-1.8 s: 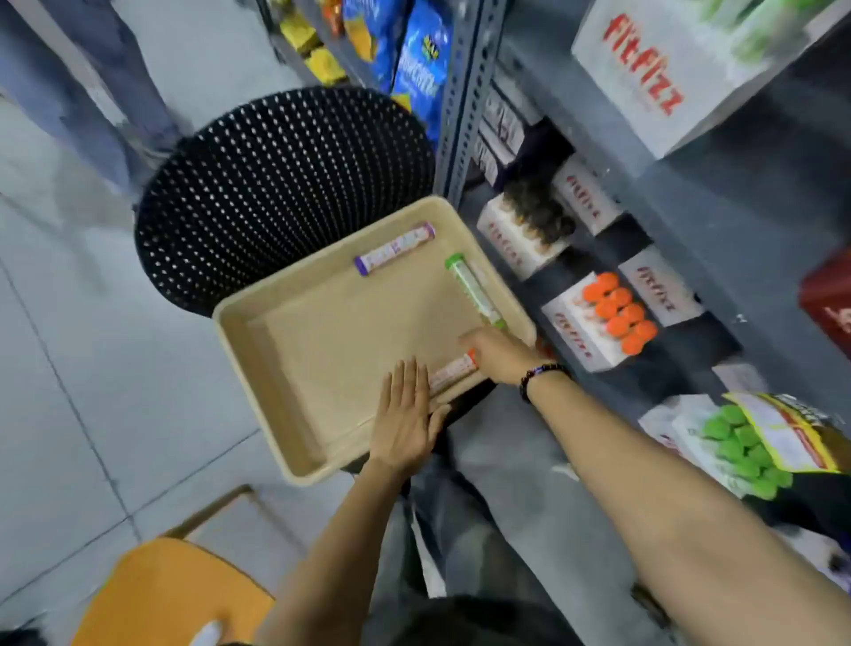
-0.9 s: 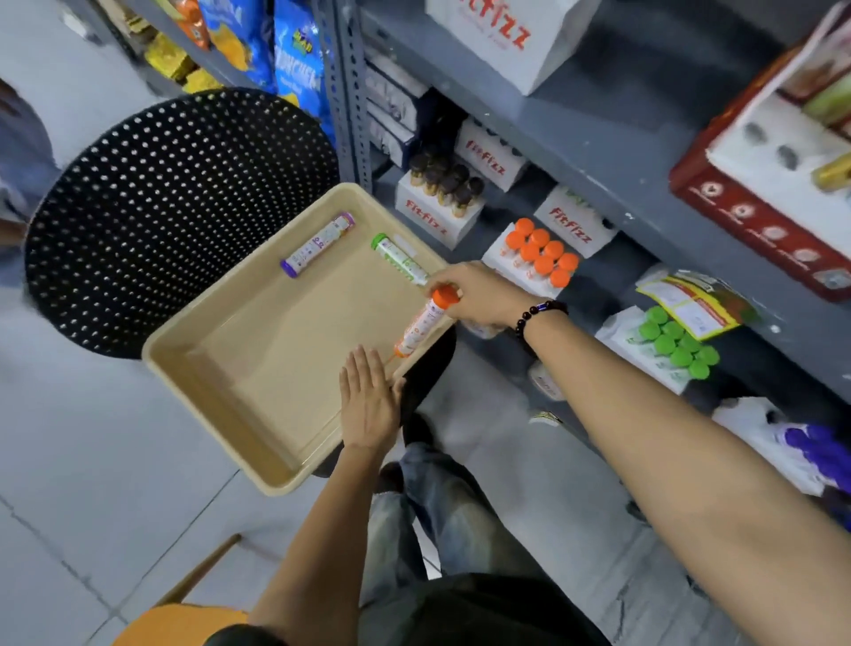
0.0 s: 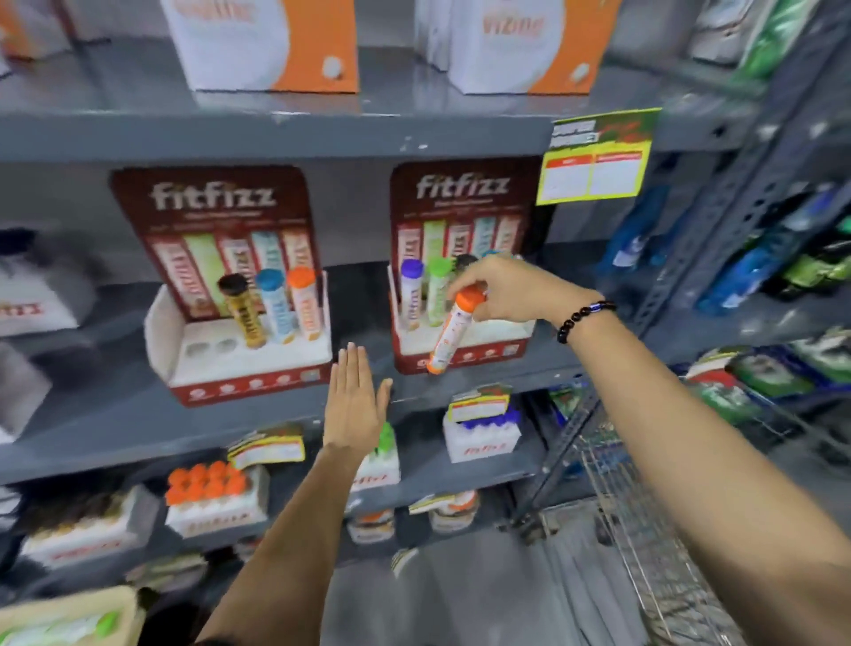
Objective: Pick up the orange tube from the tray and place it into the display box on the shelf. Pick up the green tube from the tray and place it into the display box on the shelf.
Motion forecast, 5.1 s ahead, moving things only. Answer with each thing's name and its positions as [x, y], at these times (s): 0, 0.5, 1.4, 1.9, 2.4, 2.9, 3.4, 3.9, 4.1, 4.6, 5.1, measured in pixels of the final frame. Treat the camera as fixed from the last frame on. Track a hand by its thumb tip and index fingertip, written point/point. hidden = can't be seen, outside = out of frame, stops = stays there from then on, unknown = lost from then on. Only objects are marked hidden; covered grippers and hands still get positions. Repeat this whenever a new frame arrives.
white tube with orange cap: [453, 330] [514, 287] [519, 270] [515, 275] [515, 277] hidden hidden hidden hidden hidden hidden
white tube with green cap: [60, 631] [60, 631] [60, 631] [60, 631] [60, 631] [60, 631] [60, 631] [60, 631] [60, 631] [126, 626] [104, 634]
left hand: [385, 379]/[358, 350] [402, 374]/[380, 350] [404, 374]/[382, 350] [404, 374]/[382, 349] [403, 374]/[381, 349] [385, 388]/[361, 363] [91, 600]/[65, 593] outside outside outside outside
right hand: [476, 316]/[449, 302] [515, 260]/[506, 262] [515, 246]/[526, 248] [500, 256]/[511, 256] [504, 255]/[510, 249] [471, 243]/[472, 228] [96, 472]/[82, 453] [16, 637]/outside outside outside outside

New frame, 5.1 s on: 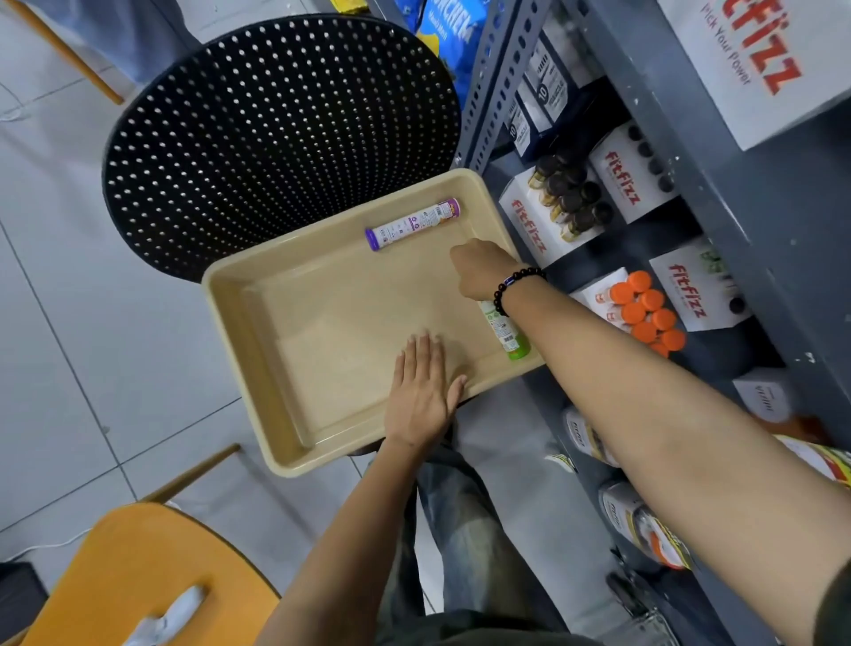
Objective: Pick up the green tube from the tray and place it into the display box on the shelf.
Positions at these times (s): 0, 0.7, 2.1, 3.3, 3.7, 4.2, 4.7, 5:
white tube with green cap: [497, 317] [605, 278] outside outside outside outside outside outside
left hand: [460, 373]/[434, 337] [521, 355]/[493, 302] outside outside outside outside outside [836, 322]/[847, 243]
right hand: [474, 271]/[466, 268] [659, 248]/[661, 246] outside outside outside outside outside outside

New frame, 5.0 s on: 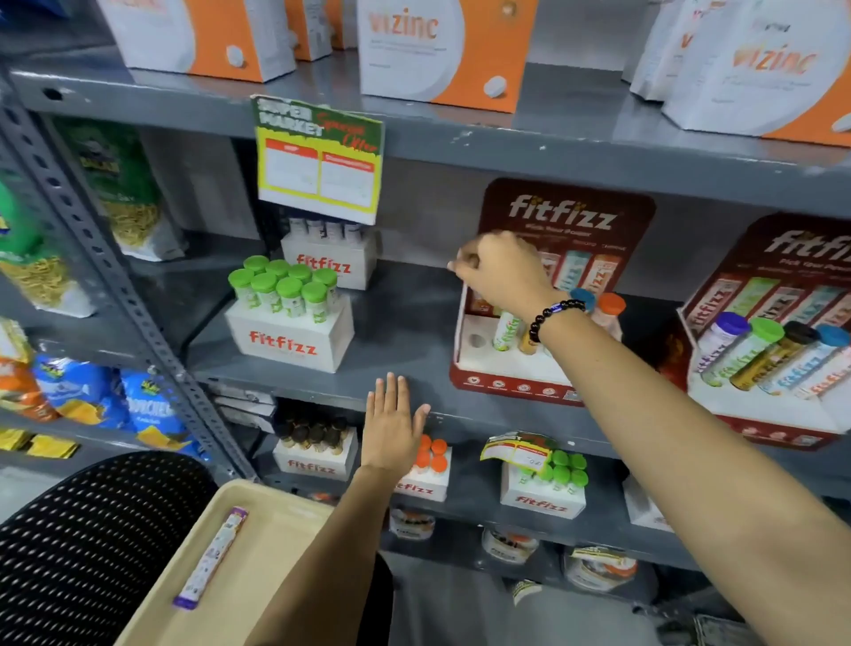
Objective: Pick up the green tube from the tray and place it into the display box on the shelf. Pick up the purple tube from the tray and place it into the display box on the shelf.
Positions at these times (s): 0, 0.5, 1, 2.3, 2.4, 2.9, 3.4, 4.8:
white tube with purple cap: [210, 557] [210, 557] [210, 557] [277, 401] [318, 360] [465, 293] [486, 298] [480, 301]
left hand: [423, 402]/[398, 373] [296, 546]/[274, 562] [290, 613]/[265, 641] [319, 491]/[292, 493] [342, 458]/[315, 455] [429, 381]/[403, 353] [443, 386]/[417, 357] [442, 387]/[416, 358]
right hand: [453, 261]/[464, 266] [243, 446]/[250, 447] [212, 558]/[190, 575] [259, 396]/[236, 379] [304, 354]/[286, 333] [452, 269]/[456, 246] [505, 283]/[489, 272] [473, 271]/[495, 267]

